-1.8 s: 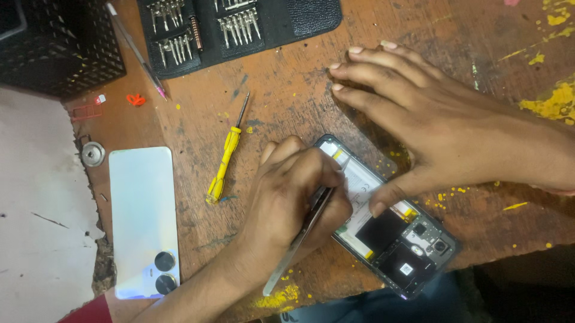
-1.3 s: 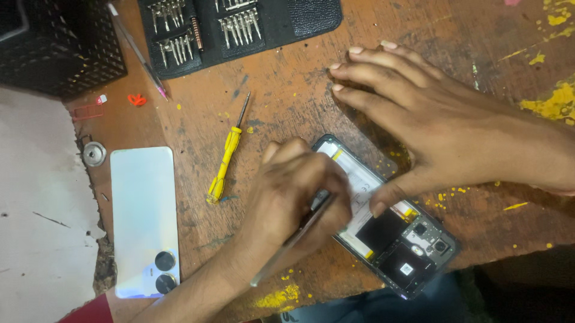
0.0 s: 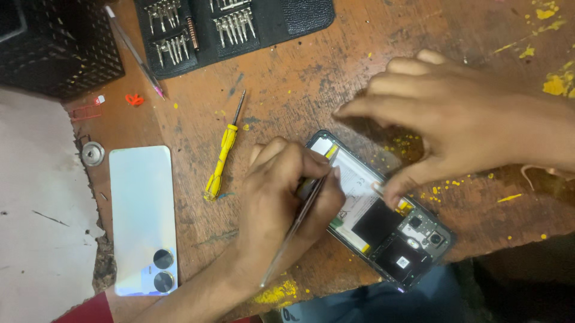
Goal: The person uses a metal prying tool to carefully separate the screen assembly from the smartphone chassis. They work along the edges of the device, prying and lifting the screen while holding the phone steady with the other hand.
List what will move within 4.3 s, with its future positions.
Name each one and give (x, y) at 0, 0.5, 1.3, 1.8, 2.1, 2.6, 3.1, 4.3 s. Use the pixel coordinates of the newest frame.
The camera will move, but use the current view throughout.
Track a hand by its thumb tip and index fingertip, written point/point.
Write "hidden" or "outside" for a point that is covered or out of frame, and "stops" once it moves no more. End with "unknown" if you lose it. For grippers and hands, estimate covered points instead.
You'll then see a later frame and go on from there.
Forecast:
metal tweezers: (300, 218) (301, 217) (310, 233) (317, 232) (323, 236) (329, 246) (326, 240) (326, 239)
left hand: (336, 178)/(320, 175) (334, 178)/(320, 174) (344, 192)/(333, 188) (347, 197)/(338, 189) (350, 198)/(339, 194) (355, 211)/(348, 206) (352, 201)/(338, 197) (353, 203)/(341, 198)
right hand: (397, 201)/(349, 111) (396, 211)/(335, 133) stops

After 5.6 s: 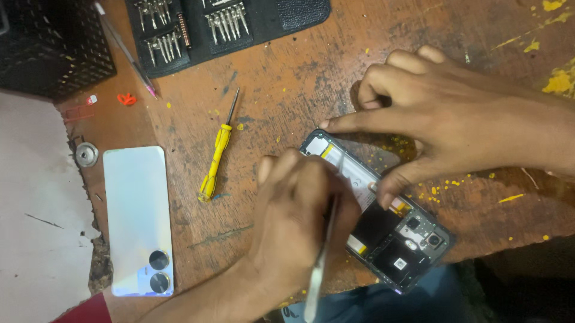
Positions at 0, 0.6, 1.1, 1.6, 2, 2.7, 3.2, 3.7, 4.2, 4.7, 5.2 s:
metal tweezers: (325, 240) (338, 254) (277, 206) (300, 187) stops
left hand: (354, 207)/(342, 204) (359, 214)/(345, 210) (308, 159)/(298, 152) (319, 163)/(310, 140) (316, 159)/(308, 142) (316, 159)/(311, 139) (316, 159)/(308, 143) (317, 161)/(310, 144) (317, 162)/(310, 141) (316, 161)/(310, 143) (318, 161)/(312, 138)
right hand: (393, 210)/(330, 135) (393, 209)/(331, 137) (374, 191)/(365, 150) (371, 168)/(385, 161) (371, 166)/(377, 156) (402, 154)/(400, 134) (371, 173)/(374, 158) (365, 186)/(384, 170) (376, 182)/(390, 167) (375, 181)/(382, 150) (365, 173)/(390, 160)

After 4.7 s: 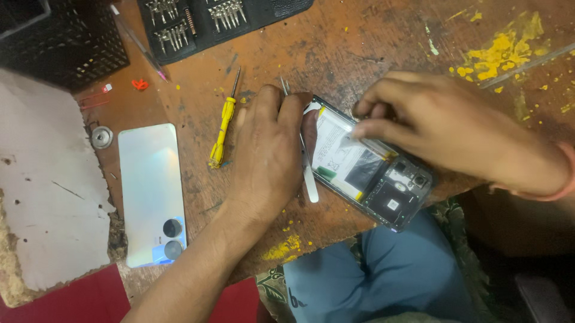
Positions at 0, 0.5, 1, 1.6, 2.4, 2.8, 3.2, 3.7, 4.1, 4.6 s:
metal tweezers: (300, 141) (302, 140) (302, 139) (302, 140) (301, 179) (304, 167) (308, 164) (309, 164) (308, 159) (308, 156)
opened smartphone with exposed battery: (359, 163) (360, 163) (361, 162) (363, 163) (339, 140) (341, 139) (332, 133) (332, 133) (331, 137) (328, 132)
left hand: (312, 116)/(307, 101) (313, 116)/(308, 97) (314, 115)/(309, 98) (315, 115)/(310, 98) (331, 140)/(318, 134) (331, 133)/(321, 129) (329, 134)/(319, 126) (331, 132)/(321, 125) (329, 130)/(319, 120) (328, 127)/(318, 119)
right hand: (364, 135)/(370, 111) (355, 125)/(375, 113) (357, 120)/(377, 109) (409, 143)/(388, 95) (406, 205)/(364, 119) (404, 156)/(316, 77) (399, 156)/(318, 76) (399, 155)/(317, 85) (396, 157)/(319, 73) (397, 157)/(316, 70)

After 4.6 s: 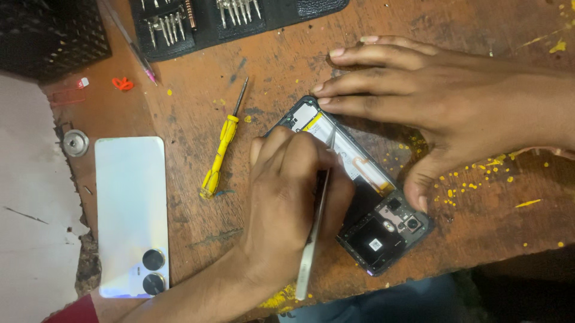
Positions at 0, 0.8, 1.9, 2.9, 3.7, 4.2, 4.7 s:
metal tweezers: (317, 215) (323, 231) (318, 231) (320, 219) (320, 231) stops
left hand: (344, 179)/(333, 172) (355, 190)/(344, 188) (349, 189)/(337, 182) (347, 182)/(335, 173) (349, 188)/(339, 184) (350, 191)/(338, 188) (351, 193)/(342, 190)
right hand: (422, 215)/(333, 105) (425, 218)/(334, 121) (422, 214)/(335, 121) (422, 213)/(338, 107) stops

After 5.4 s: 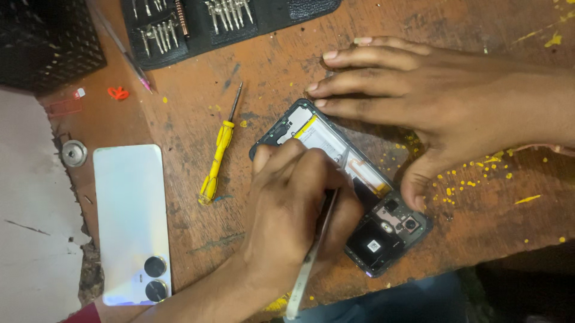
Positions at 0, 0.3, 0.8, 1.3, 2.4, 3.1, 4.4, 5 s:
metal tweezers: (318, 235) (315, 234) (317, 235) (318, 237) (318, 234) (280, 227) (280, 216) (277, 211)
left hand: (349, 193)/(337, 191) (346, 191)/(336, 188) (346, 190)/(336, 186) (346, 192)/(336, 189) (351, 195)/(341, 194) (318, 177)/(304, 180) (315, 160)/(293, 169) (313, 158)/(292, 163)
right hand: (417, 211)/(329, 109) (419, 212)/(333, 114) (419, 212)/(332, 111) (420, 213)/(331, 112) (419, 212)/(333, 114) (409, 200)/(361, 157) (356, 150)/(367, 134) (347, 140)/(344, 126)

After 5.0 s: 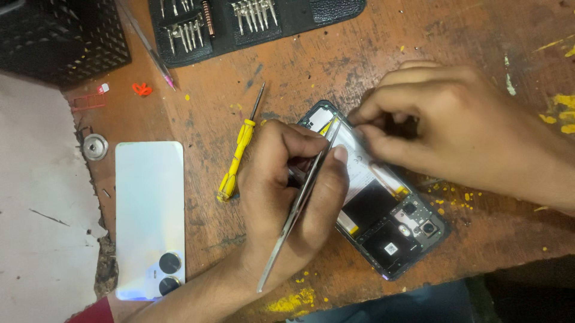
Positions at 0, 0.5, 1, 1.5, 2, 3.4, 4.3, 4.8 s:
metal tweezers: (298, 205) (289, 198) (276, 194) (278, 195) (295, 204) (296, 186) (294, 188) (290, 188)
opened smartphone with exposed battery: (360, 190) (365, 170) (363, 170) (361, 171) (364, 173) stops
left hand: (335, 154)/(314, 159) (323, 152)/(305, 150) (302, 142)/(295, 139) (305, 142)/(297, 139) (322, 153)/(303, 147) (327, 148)/(314, 146) (326, 149)/(313, 145) (321, 146)/(310, 143)
right hand: (367, 139)/(364, 125) (344, 110)/(353, 98) (329, 112)/(345, 94) (357, 63)/(363, 49) (397, 124)/(348, 107) (391, 177)/(403, 131) (392, 176)/(406, 131) (377, 162)/(375, 114)

